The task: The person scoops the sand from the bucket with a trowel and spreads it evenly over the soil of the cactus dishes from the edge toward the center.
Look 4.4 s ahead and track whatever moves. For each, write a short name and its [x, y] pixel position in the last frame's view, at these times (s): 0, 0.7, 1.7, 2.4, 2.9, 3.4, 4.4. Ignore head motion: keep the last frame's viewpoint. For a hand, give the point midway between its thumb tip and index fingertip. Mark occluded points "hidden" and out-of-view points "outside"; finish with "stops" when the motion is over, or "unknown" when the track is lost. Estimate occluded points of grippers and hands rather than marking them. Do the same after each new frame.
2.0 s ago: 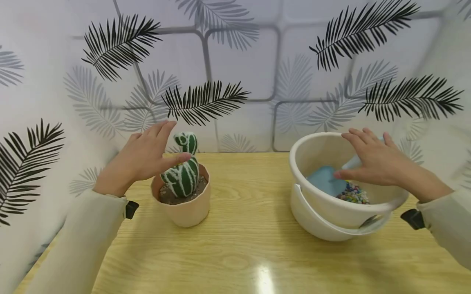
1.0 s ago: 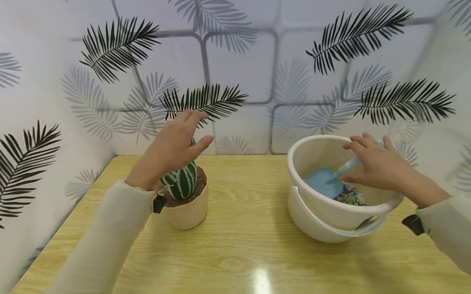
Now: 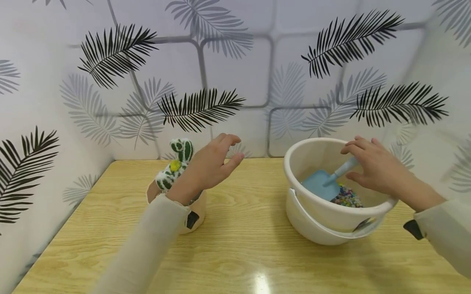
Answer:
light blue plastic trowel: [330, 180] [330, 180] [330, 180] [330, 180] [331, 179] [338, 180] [342, 178]
left hand: [243, 148] [256, 156] [282, 162] [291, 168] stops
right hand: [336, 164] [337, 165] [337, 165] [337, 166] [342, 165] [353, 166] [354, 166]

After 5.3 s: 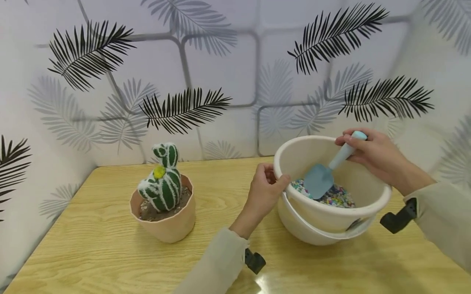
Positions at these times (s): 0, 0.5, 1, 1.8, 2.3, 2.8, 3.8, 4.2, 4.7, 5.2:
light blue plastic trowel: [329, 169] [327, 168] [331, 163] [333, 166] [331, 166] [331, 166] [326, 166] [321, 174] [318, 182] [322, 185]
right hand: [336, 138] [336, 137] [332, 134] [332, 137] [331, 139] [334, 139] [328, 138] [321, 145] [314, 153] [314, 151]

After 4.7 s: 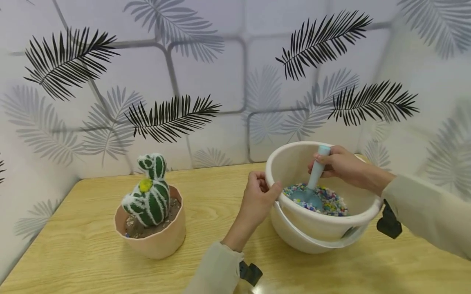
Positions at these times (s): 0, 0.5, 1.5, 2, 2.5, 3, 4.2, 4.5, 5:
light blue plastic trowel: [311, 187] [314, 190] [316, 188] [317, 187] [318, 186] [317, 182] [317, 173] [317, 171] [317, 165]
right hand: [305, 158] [305, 156] [311, 149] [314, 149] [318, 146] [323, 142] [333, 137] [334, 136] [343, 132]

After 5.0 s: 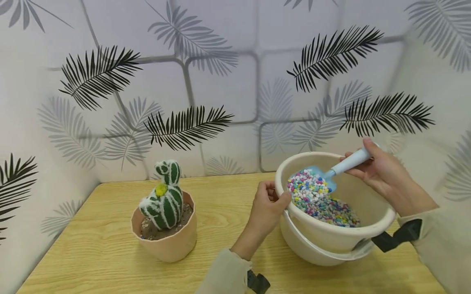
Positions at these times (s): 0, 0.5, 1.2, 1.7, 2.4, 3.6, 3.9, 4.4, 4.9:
light blue plastic trowel: [328, 174] [332, 170] [324, 171] [317, 170] [307, 173] [283, 178] [273, 181] [259, 184] [242, 187]
left hand: [283, 187] [283, 186] [283, 186] [271, 183] [245, 175] [198, 166] [179, 164] [148, 167] [130, 175]
right hand: [354, 142] [368, 142] [360, 147] [354, 145] [344, 147] [322, 151] [312, 154] [297, 155] [281, 157]

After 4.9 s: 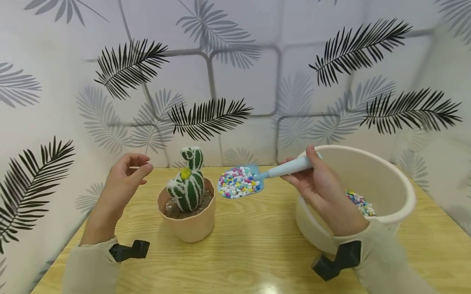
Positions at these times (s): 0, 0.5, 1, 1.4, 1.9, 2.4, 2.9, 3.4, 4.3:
light blue plastic trowel: [261, 176] [251, 179] [242, 184] [238, 188] [238, 190] [239, 187] [241, 184] [241, 184] [237, 182]
left hand: [159, 161] [153, 171] [161, 183] [168, 190] [174, 195] stops
right hand: [301, 149] [291, 151] [281, 156] [274, 161] [273, 162] [273, 159] [273, 157] [272, 158] [263, 155]

